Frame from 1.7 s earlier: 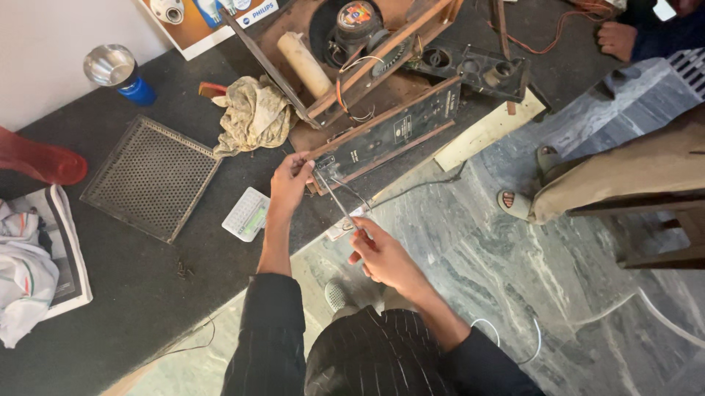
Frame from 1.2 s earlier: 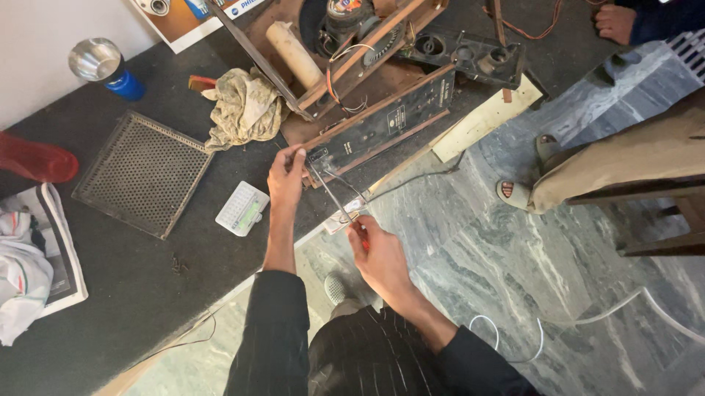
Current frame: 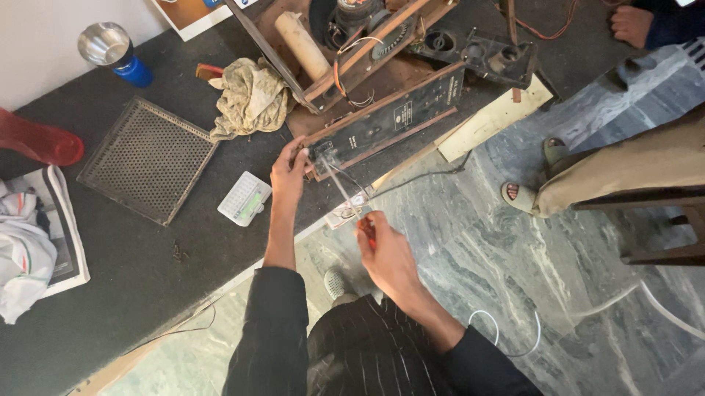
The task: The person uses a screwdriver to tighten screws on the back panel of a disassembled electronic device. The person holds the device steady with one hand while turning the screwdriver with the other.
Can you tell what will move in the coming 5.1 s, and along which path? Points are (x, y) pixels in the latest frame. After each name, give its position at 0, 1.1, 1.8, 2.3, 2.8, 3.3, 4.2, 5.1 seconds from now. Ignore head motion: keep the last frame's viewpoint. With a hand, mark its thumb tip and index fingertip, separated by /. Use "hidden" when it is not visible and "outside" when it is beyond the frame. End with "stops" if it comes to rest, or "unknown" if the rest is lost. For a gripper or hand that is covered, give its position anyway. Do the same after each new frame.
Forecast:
red-handled screwdriver: (352, 206) (362, 208) (361, 206) (359, 209) (370, 205) (371, 203) (369, 199) (366, 199)
left hand: (305, 149)/(303, 136) (313, 155)/(303, 141) (313, 156)/(319, 157) (306, 151)/(317, 146) (304, 164)/(286, 147) (313, 160)/(303, 151) (312, 164)/(304, 152) (318, 161)/(313, 153)
right hand: (360, 234)/(367, 223) (366, 231)/(375, 219) (369, 234)/(377, 217) (370, 237)/(377, 220) (376, 231)/(381, 219) stops

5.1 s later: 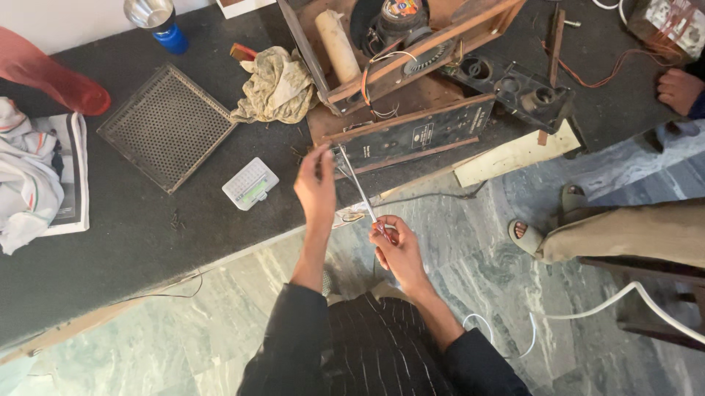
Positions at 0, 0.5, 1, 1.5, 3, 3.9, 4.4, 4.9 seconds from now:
red-handled screwdriver: (367, 204) (399, 204) (419, 208) (420, 208) (359, 237) (360, 224) (392, 224) (429, 236)
small dark screw: hidden hidden hidden hidden hidden (327, 166) (359, 167) (401, 172)
left hand: (327, 157)/(324, 147) (367, 154)/(368, 138) (381, 154)/(391, 147) (390, 151)/(397, 145) (312, 184)/(306, 178) (316, 164)/(321, 163) (350, 160)/(354, 159) (396, 164)/(394, 166)
right hand: (372, 233)/(376, 224) (403, 240)/(409, 229) (429, 244)/(434, 229) (427, 243)/(433, 229) (355, 248)/(358, 253) (364, 248)/(358, 239) (396, 250)/(390, 240) (430, 254)/(424, 246)

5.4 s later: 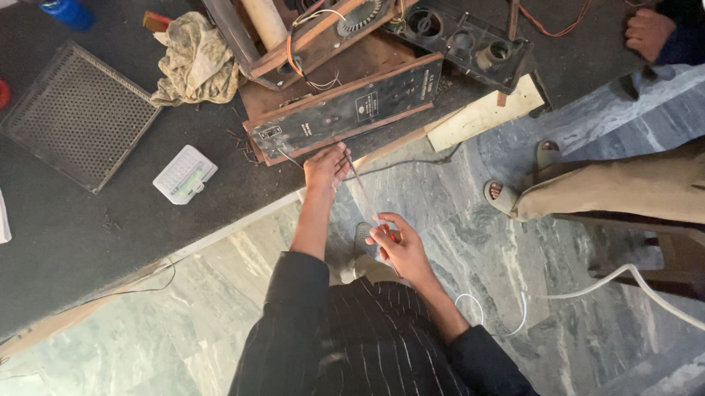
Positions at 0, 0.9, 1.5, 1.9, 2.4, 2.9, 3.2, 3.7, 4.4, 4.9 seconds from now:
red-handled screwdriver: (372, 215) (367, 208) (365, 208) (362, 207) (363, 207) (367, 198) (366, 193) (371, 195) (365, 197) (368, 192)
small dark screw: (345, 152) (343, 154) (337, 142) stops
left hand: (341, 145)/(342, 147) (338, 145)/(339, 146) (322, 121)/(315, 95) (317, 119)/(318, 98) (315, 121)/(317, 97) (311, 122)/(318, 98) (312, 122)/(320, 96) (311, 126)/(318, 94) (313, 135)/(323, 97) (311, 135)/(325, 98)
right hand: (374, 231)/(375, 217) (370, 226)/(370, 215) (365, 228)/(369, 216) (372, 217)/(361, 213) (371, 215)/(369, 221) (375, 212)/(371, 219) (370, 217)/(376, 215) (374, 219)/(383, 217) (381, 216)/(372, 222) (374, 214)/(386, 211)

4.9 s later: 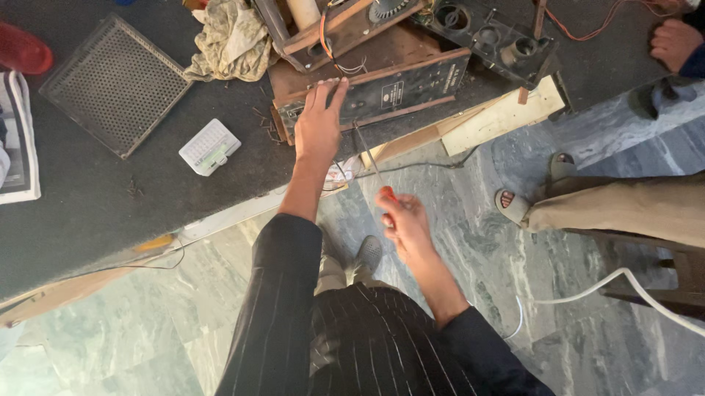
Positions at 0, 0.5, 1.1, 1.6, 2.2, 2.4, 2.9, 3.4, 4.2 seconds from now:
red-handled screwdriver: (379, 178) (378, 177) (378, 177) (379, 175) (378, 183) (378, 180) (378, 183) (378, 183) (360, 201)
left hand: (328, 116)/(345, 80) (327, 118)/(344, 80) (327, 118)/(344, 80) (326, 116)/(342, 79) (324, 119)/(341, 79) (325, 118)/(340, 79) (324, 119)/(341, 80) (326, 121)/(340, 81) (318, 138)/(318, 119)
right hand: (383, 200)/(395, 198) (380, 204)/(399, 200) (379, 200)/(392, 197) (382, 198)/(396, 196) (393, 198)/(380, 204) (383, 204)/(394, 203) (387, 199)/(381, 201) (392, 195)/(384, 197) (366, 223)/(369, 226)

